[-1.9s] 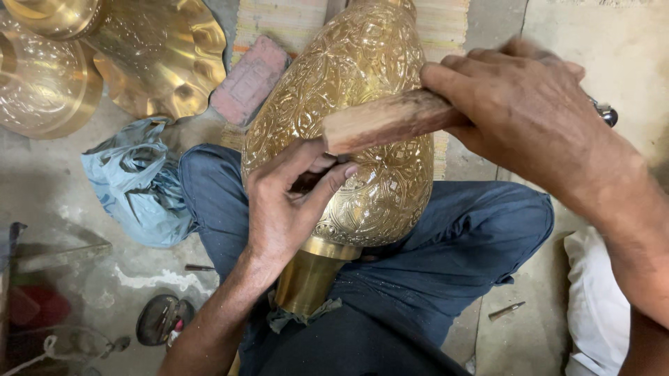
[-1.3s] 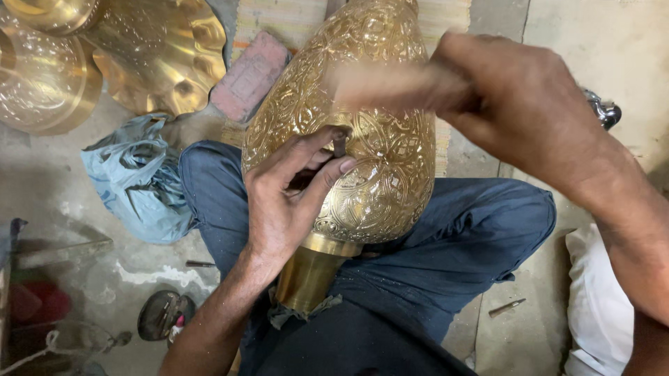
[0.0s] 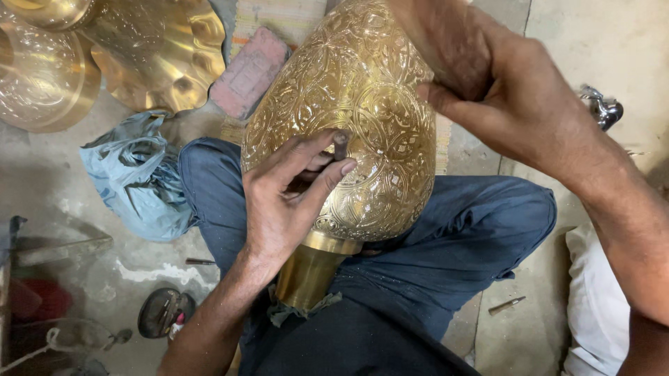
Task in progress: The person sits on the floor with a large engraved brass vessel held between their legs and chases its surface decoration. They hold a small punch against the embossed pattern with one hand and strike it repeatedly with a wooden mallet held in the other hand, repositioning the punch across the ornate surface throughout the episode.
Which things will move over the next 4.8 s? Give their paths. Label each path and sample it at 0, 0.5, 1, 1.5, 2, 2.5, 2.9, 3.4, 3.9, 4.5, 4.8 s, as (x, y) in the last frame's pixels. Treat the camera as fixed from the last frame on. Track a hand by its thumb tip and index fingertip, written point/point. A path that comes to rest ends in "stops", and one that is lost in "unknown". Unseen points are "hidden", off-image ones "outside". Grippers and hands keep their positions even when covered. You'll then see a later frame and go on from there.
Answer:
wooden mallet stick: (455, 47) (444, 66) (451, 61) (426, 104) (428, 40) (408, 67) (416, 65) (434, 87) (432, 95) (421, 108) (446, 90)
small metal punch: (341, 147) (341, 148) (343, 150) (342, 153) (228, 119) (341, 131) (353, 134) (363, 141) stops
left hand: (347, 170)/(334, 136) (345, 169)/(335, 136) (347, 173)/(335, 140) (342, 175)/(333, 151) (240, 126)/(223, 113) (350, 152)/(339, 123) (355, 157)/(350, 127) (362, 167)/(359, 131) (366, 164)/(362, 127) (365, 161)/(362, 134) (365, 164)/(364, 128)
right hand: (435, 107)/(453, 98) (441, 109)/(444, 70) (433, 114)/(448, 85) (437, 124)/(442, 94) (427, 73)/(445, 13) (415, 87)/(419, 42) (422, 88)/(427, 38) (431, 92)/(447, 60) (425, 106)/(444, 73) (428, 96)/(440, 72) (436, 110)/(440, 84)

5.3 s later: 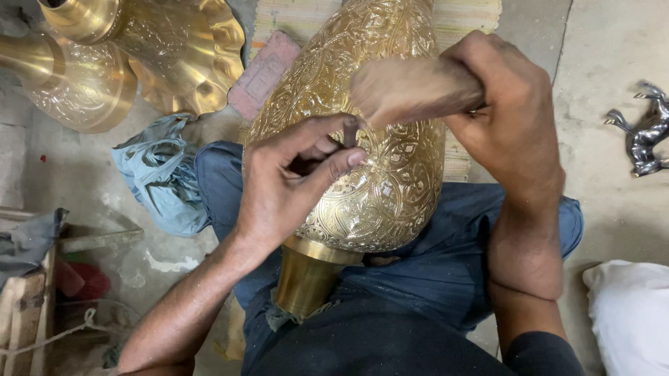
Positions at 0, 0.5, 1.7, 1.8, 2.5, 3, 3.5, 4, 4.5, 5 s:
wooden mallet stick: (439, 88) (424, 105) (478, 56) (423, 108) (446, 90) (452, 106) (457, 98) (461, 95) (454, 109) (456, 106)
small metal punch: (350, 134) (353, 149) (361, 143) (357, 149) (363, 138) (360, 142) (361, 133) stops
left hand: (352, 160)/(348, 126) (358, 167)/(350, 140) (359, 170)/(360, 134) (361, 167)/(357, 146) (364, 160)/(358, 127) (364, 158)/(358, 132) (364, 157)/(362, 121) (365, 157)/(364, 122) (364, 157)/(355, 128) (365, 158)/(362, 122)
right hand: (433, 93)/(443, 66) (432, 104)/(447, 83) (430, 115)/(444, 93) (438, 111)/(450, 88) (439, 100)/(457, 73) (459, 105)/(477, 88) (456, 111)/(476, 84) (463, 98)/(486, 79) (468, 116)/(480, 90) (456, 115)/(478, 95)

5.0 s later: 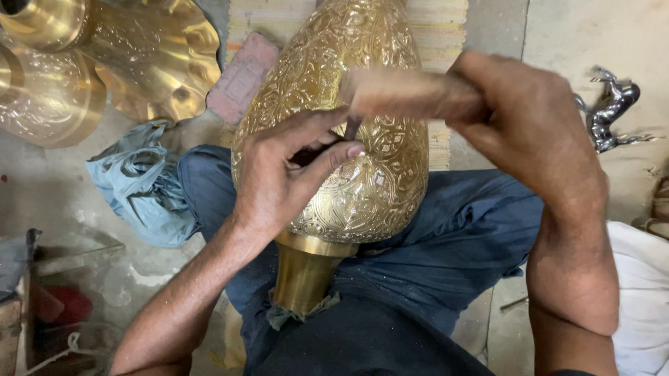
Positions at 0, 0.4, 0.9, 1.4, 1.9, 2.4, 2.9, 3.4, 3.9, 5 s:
wooden mallet stick: (439, 96) (461, 60) (494, 46) (454, 71) (456, 68) (433, 110) (441, 113) (458, 96) (469, 77) (445, 116)
small metal punch: (352, 127) (354, 126) (353, 126) (353, 130) (354, 128) (351, 134) (371, 121) (374, 126) stops
left hand: (356, 151)/(351, 116) (353, 152)/(348, 121) (353, 151)/(346, 116) (352, 153)/(348, 120) (353, 154)/(347, 118) (355, 153)/(348, 115) (366, 150)/(366, 117) (369, 152)/(373, 119) stops
right hand: (439, 104)/(459, 84) (445, 113)/(468, 91) (442, 93)/(466, 81) (445, 118)/(463, 92) (445, 119)/(465, 91) (446, 126)/(466, 98) (443, 126)/(451, 107) (437, 112)/(458, 90) (442, 114)/(462, 97) (448, 132)/(463, 109)

